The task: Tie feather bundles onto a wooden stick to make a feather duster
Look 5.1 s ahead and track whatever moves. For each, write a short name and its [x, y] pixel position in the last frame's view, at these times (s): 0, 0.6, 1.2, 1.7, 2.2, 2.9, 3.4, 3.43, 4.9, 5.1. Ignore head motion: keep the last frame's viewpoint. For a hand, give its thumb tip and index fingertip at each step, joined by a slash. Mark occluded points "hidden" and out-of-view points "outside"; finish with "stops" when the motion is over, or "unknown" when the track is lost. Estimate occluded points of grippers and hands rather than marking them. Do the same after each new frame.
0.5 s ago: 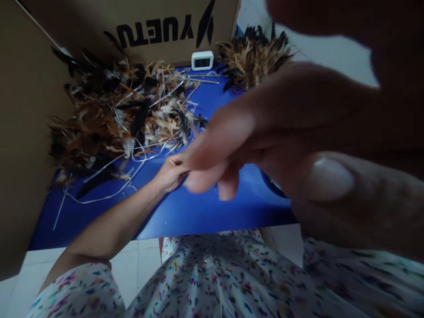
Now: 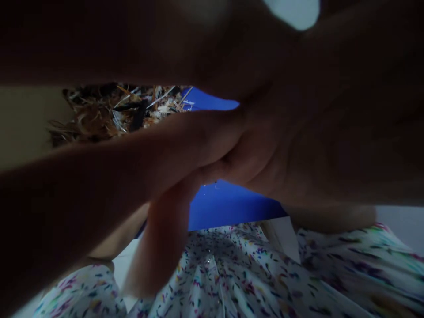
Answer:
small brown feather bundle: hidden [192, 146] [194, 142] [196, 144] [188, 142] [191, 144] [193, 144] [194, 144] [183, 136] [182, 135]

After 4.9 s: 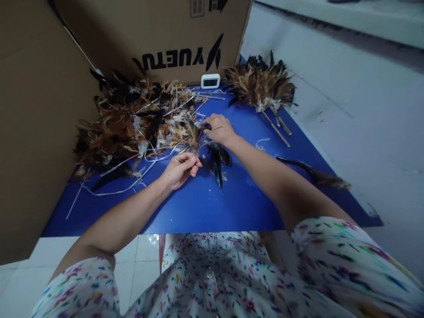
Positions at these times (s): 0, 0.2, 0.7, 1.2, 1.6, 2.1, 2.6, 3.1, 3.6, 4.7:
small brown feather bundle: [196, 140] [195, 138] [195, 140] [199, 148] [203, 151] [200, 148] [198, 146] [201, 149] stops
feather with fluffy grey base: hidden [205, 127] [210, 145] [208, 160] [207, 157] [203, 159] [204, 158] [204, 155] hidden hidden
left hand: [199, 158]/[195, 163] [199, 157]/[195, 162] [198, 157]/[194, 161] [201, 162]/[197, 164] [203, 164]/[200, 166] [201, 163]/[198, 165] [200, 163]/[199, 167] [202, 164]/[201, 168] [203, 165]/[201, 170] [205, 167]/[200, 170]
right hand: [207, 129]/[202, 126] [205, 125]/[202, 127] [212, 149]/[215, 156] [212, 161]/[214, 168] [209, 156]/[211, 165] [200, 168]/[201, 164] [205, 159]/[207, 156] [204, 159]/[207, 156] [202, 162]/[206, 158] [205, 161]/[206, 154]

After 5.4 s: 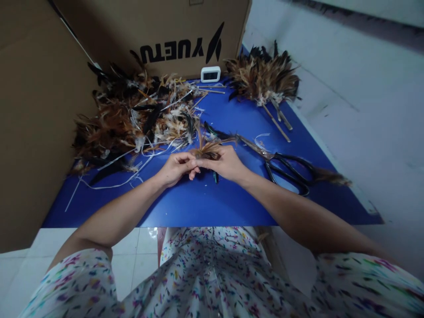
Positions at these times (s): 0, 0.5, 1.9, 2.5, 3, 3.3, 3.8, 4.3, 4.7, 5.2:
small brown feather bundle: [205, 151] [201, 147] [206, 148] [201, 143] [190, 134] [191, 138] [188, 133] [189, 133] [187, 132] [192, 137]
slender curved brown feather: hidden hidden [209, 115] [214, 102] [207, 146] [207, 148] [207, 147] [207, 148] [208, 152] [202, 157]
left hand: [200, 163]/[196, 167] [199, 160]/[196, 164] [198, 160]/[198, 165] [196, 156]/[194, 160] [195, 150]/[191, 155] [195, 153]/[194, 157] [194, 149]/[189, 155] [192, 149]/[187, 154] [191, 147]/[187, 153] [195, 153]/[193, 157]
right hand: [193, 163]/[200, 164] [199, 147]/[203, 150] [209, 115]/[210, 116] [219, 109]/[224, 113] [217, 150]/[221, 155] [216, 150]/[220, 155] [215, 152]/[220, 155] [215, 155]/[219, 157] [215, 156]/[219, 159] [200, 167]/[197, 152]

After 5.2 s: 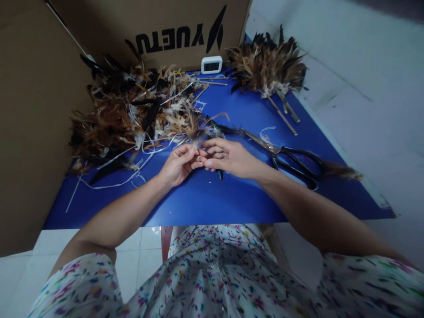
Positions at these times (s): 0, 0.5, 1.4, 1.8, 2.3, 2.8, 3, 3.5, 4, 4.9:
small brown feather bundle: [195, 133] [199, 136] [207, 142] [210, 141] [212, 142] [214, 141] [213, 139] [213, 140] [194, 131] [211, 147]
left hand: [199, 150]/[196, 154] [202, 151]/[199, 157] [204, 157]/[201, 163] [207, 159]/[202, 163] [210, 161]/[204, 165] [210, 160]/[205, 164] [210, 161]/[205, 165] [208, 160]/[203, 165] [198, 151]/[195, 157] [206, 158]/[205, 166]
right hand: [205, 164]/[200, 149] [213, 148]/[214, 152] [211, 155]/[211, 157] [212, 157]/[209, 159] [214, 159]/[214, 162] [212, 160]/[211, 163] [211, 160]/[210, 162] [216, 148]/[214, 150] [217, 144]/[214, 149] [202, 157]/[207, 165]

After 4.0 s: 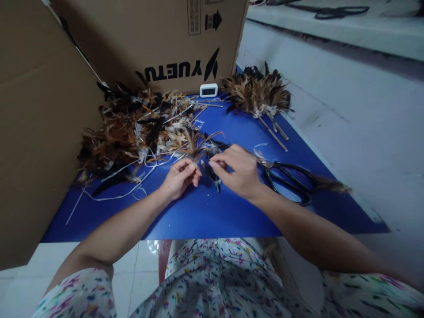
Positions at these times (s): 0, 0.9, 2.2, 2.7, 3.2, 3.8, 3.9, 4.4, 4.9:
small brown feather bundle: [193, 148] [209, 161] [209, 162] [206, 159] [207, 159] [194, 147] [192, 147] [194, 147] [197, 149]
thin brown feather: hidden hidden hidden hidden [197, 122] [214, 121] [216, 127] [204, 163] [209, 157]
left hand: [197, 165]/[194, 171] [204, 172]/[204, 179] [204, 177]/[199, 180] [200, 172]/[198, 174] [201, 170]/[199, 174] [196, 164]/[194, 167] [195, 163]/[193, 167] [197, 163]/[194, 166] [200, 164]/[195, 168]
right hand: [214, 159]/[211, 164] [200, 171]/[205, 178] [201, 175]/[203, 176] [208, 134]/[205, 132] [193, 126]/[195, 128] [208, 122]/[215, 122] [212, 129]/[218, 131] [205, 164]/[210, 161] [208, 158]/[214, 153]

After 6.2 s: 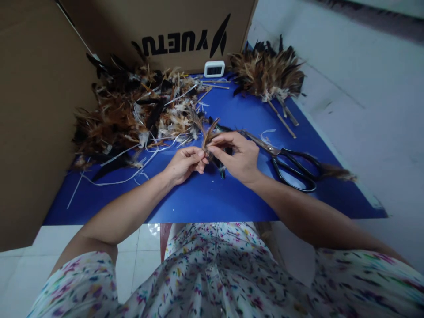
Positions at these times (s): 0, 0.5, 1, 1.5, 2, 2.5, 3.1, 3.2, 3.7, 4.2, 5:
small brown feather bundle: [206, 140] [206, 141] [205, 138] [205, 138] [207, 139] [200, 130] [196, 128] [195, 127] [195, 127] [203, 132] [209, 138]
thin brown feather: [209, 148] [209, 149] [210, 146] [209, 150] [209, 150] [216, 135] [207, 150] [207, 150] [221, 138] [232, 140] [224, 150]
left hand: [207, 153]/[206, 157] [208, 153]/[204, 158] [206, 152]/[204, 156] [207, 153]/[205, 157] [209, 154]/[205, 158] [204, 151]/[198, 156] [199, 144]/[195, 151] [198, 143]/[194, 149] [199, 142]/[194, 149] [204, 148]/[200, 153] [208, 151]/[204, 155]
right hand: [209, 147]/[211, 142] [208, 149]/[211, 141] [211, 147]/[218, 135] [208, 151]/[213, 139] [208, 151]/[212, 138] [220, 137]/[223, 128] [210, 151]/[208, 154] [211, 150]/[210, 151] [222, 143]/[218, 136] [221, 144]/[220, 141] [214, 146]/[211, 148]

